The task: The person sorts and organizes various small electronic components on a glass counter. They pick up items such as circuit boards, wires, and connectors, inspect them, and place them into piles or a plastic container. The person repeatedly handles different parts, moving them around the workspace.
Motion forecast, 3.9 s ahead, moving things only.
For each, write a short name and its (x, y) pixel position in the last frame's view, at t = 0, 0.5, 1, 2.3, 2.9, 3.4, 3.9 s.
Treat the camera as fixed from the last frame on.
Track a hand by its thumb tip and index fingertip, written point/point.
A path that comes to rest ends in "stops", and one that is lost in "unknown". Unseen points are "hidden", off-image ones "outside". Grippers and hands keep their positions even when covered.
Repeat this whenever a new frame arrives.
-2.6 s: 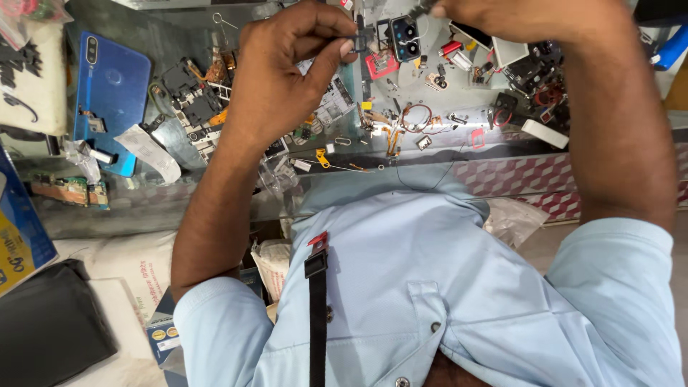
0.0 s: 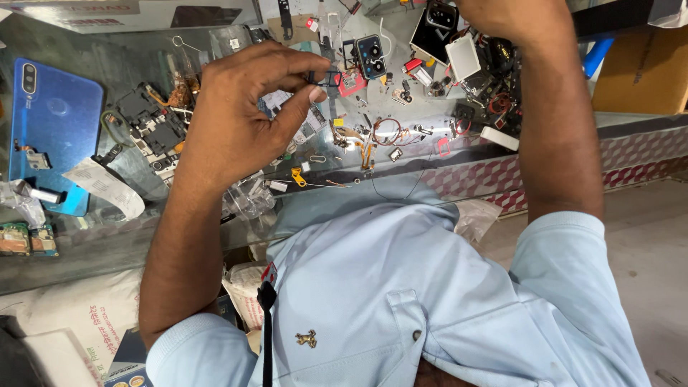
small black camera bezel: (326, 78) (326, 78) (332, 88) (370, 87) (351, 105) (340, 82) (344, 62)
left hand: (317, 91)/(322, 65) (316, 92)/(320, 64) (324, 99)/(332, 76) (374, 116)/(367, 81) (368, 115)/(358, 101) (340, 90)/(331, 78) (339, 74)/(344, 41)

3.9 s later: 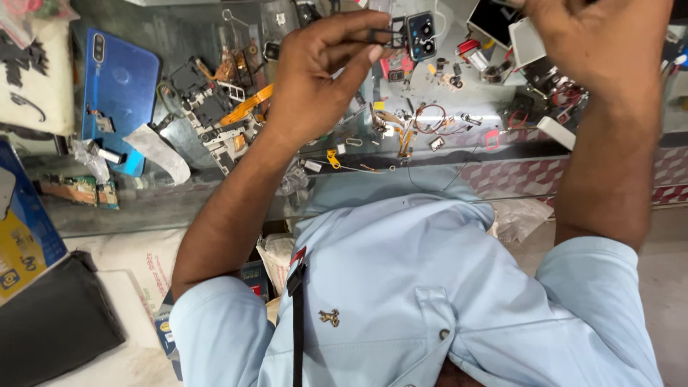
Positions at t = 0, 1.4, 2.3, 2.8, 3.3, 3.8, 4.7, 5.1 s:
small black camera bezel: (391, 34) (348, 63) hidden hidden hidden hidden hidden hidden
flat black plastic phone part: hidden (433, 20) outside outside outside outside hidden hidden
left hand: (383, 47)/(394, 10) (334, 59)/(336, 33) outside outside outside (83, 6)/outside (205, 19)/outside (204, 19)/outside

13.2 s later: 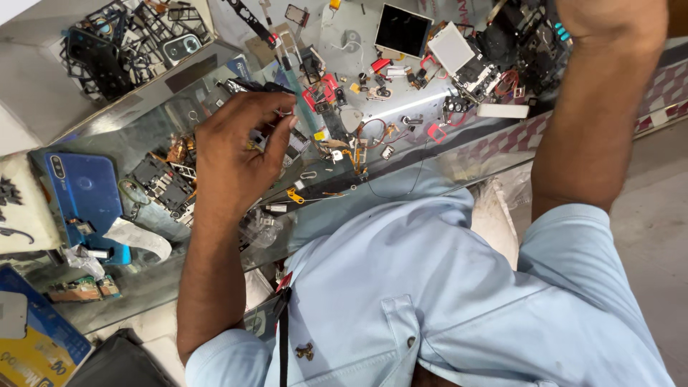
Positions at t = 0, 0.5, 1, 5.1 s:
white Bhajwad cardboard parts box: (124, 59) (124, 59) (124, 59) (26, 103)
small red camera bezel: (285, 111) (290, 106) (320, 106) hidden
left hand: (292, 118)/(287, 100) (296, 119)/(284, 83) (325, 118)/(318, 93) (80, 120)/(51, 107)

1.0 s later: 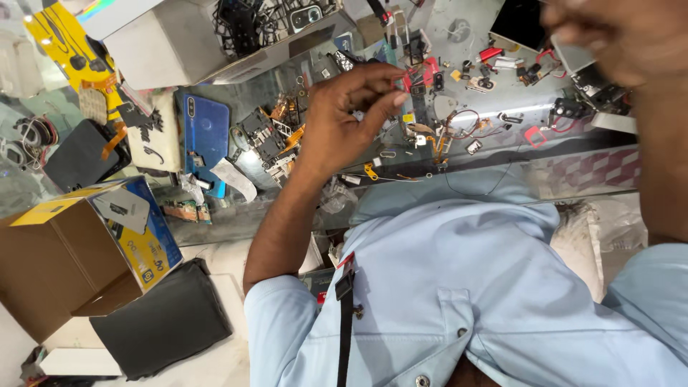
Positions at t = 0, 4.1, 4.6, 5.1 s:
white Bhajwad cardboard parts box: (253, 30) (159, 26) (176, 41) (189, 41)
left hand: (403, 96)/(403, 69) (186, 56)/(167, 39) (188, 53)/(169, 38) (202, 62)/(192, 54)
right hand: (555, 2)/(552, 8) outside unknown

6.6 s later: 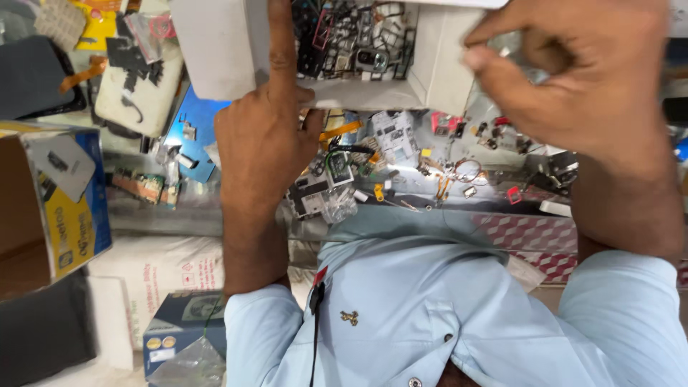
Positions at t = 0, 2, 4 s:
left hand: (313, 110)/(265, 9) (413, 151)/(424, 112) (397, 120)/(411, 113)
right hand: (484, 53)/(490, 37) (460, 122)/(500, 103) (525, 151)/(523, 136)

